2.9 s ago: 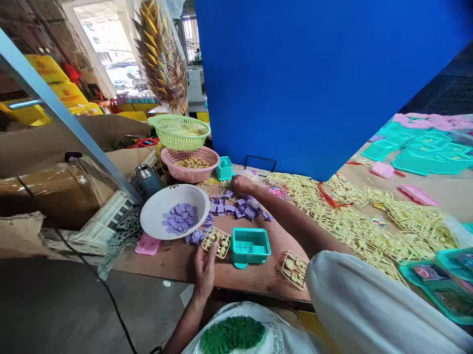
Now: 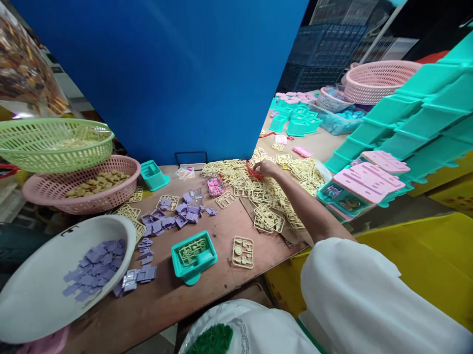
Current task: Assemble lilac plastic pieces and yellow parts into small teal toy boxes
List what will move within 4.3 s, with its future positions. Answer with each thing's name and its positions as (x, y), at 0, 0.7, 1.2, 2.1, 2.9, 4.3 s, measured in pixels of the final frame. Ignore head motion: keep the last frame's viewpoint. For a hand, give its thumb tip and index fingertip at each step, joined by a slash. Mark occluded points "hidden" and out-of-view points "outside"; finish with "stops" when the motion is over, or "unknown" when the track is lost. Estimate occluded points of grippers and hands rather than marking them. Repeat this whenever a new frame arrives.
small yellow plastic part: hidden (251, 165) (217, 219) (211, 236) (207, 232) hidden
right hand: (251, 169)/(253, 166) (249, 163)/(256, 164) (214, 225)/(217, 217) (212, 237)/(214, 232) (208, 236)/(210, 231) (196, 216)/(192, 219)

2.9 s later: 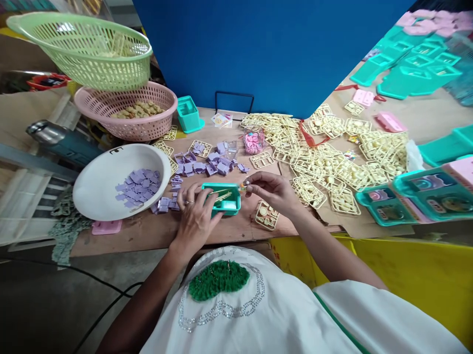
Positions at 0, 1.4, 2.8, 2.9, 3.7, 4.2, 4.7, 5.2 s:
small printed sticker sheet: hidden hidden (222, 113) (222, 113) (225, 133) hidden hidden hidden
left hand: (219, 209)/(220, 197) (225, 208)/(212, 185) (226, 212)/(210, 186) stops
right hand: (246, 188)/(245, 185) (234, 166)/(228, 168) (228, 113)/(231, 113) (227, 113)/(230, 111) (229, 136)/(235, 138) (228, 191)/(231, 197) (226, 194)/(233, 199) (227, 197)/(230, 205)

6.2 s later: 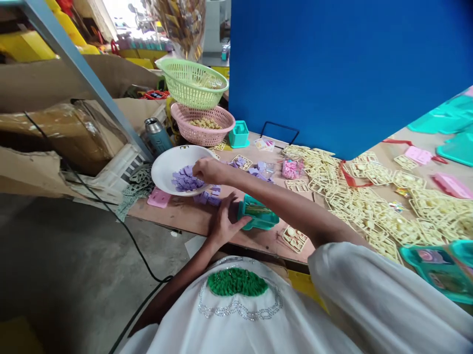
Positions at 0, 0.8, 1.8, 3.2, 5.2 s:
left hand: (249, 216)/(236, 192) (253, 195)/(253, 190) (255, 189)/(254, 186) (271, 216)/(254, 191) (272, 215)/(255, 193)

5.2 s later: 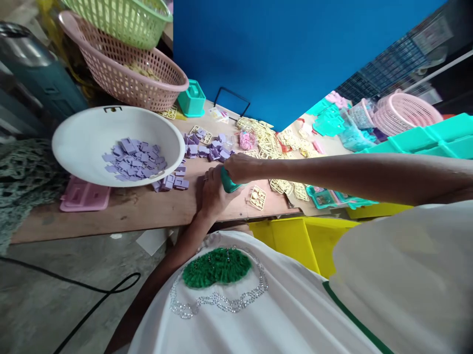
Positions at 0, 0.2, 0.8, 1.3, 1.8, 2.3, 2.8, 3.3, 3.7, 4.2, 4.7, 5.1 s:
small teal toy box: (229, 180) (231, 179) (234, 178) (237, 188) (238, 183) (238, 191) (236, 184) (233, 184) (232, 184) (235, 185) (234, 183) (231, 183)
left hand: (242, 185)/(225, 167) (239, 184)/(226, 167) (243, 185)/(223, 164) (235, 179)/(228, 172) (250, 197)/(233, 171) (241, 186)/(232, 176) (244, 195)/(234, 171) (242, 195)/(231, 171) (240, 194)/(230, 170) (243, 195)/(231, 170) (241, 196)/(231, 169) (238, 198)/(231, 170)

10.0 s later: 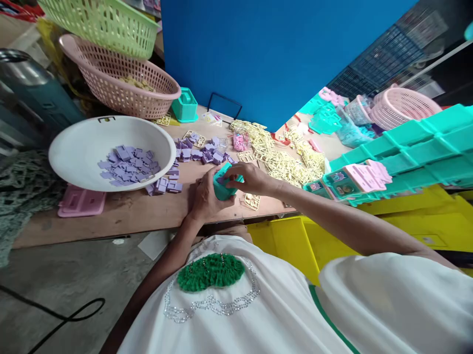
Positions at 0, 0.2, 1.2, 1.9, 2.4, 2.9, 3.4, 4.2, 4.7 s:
small teal toy box: (225, 183) (224, 184) (249, 181) (231, 179) (235, 180) (224, 178) (225, 180) (225, 180) (221, 181)
lilac plastic piece: (224, 181) (225, 180) (234, 174) (232, 175) (239, 166) (228, 173) hidden hidden hidden
left hand: (229, 195)/(221, 168) (229, 194)/(221, 168) (239, 172)/(225, 175) (239, 190)/(221, 166) (230, 186)/(225, 172) (236, 188)/(212, 166) (232, 190)/(216, 171) stops
right hand: (225, 183)/(222, 183) (223, 182)/(220, 183) (255, 168)/(242, 169) (233, 174)/(234, 179) (235, 165)/(240, 173) (226, 170)/(233, 178) (224, 177)/(229, 182) (225, 176)/(230, 182) (223, 177)/(224, 182)

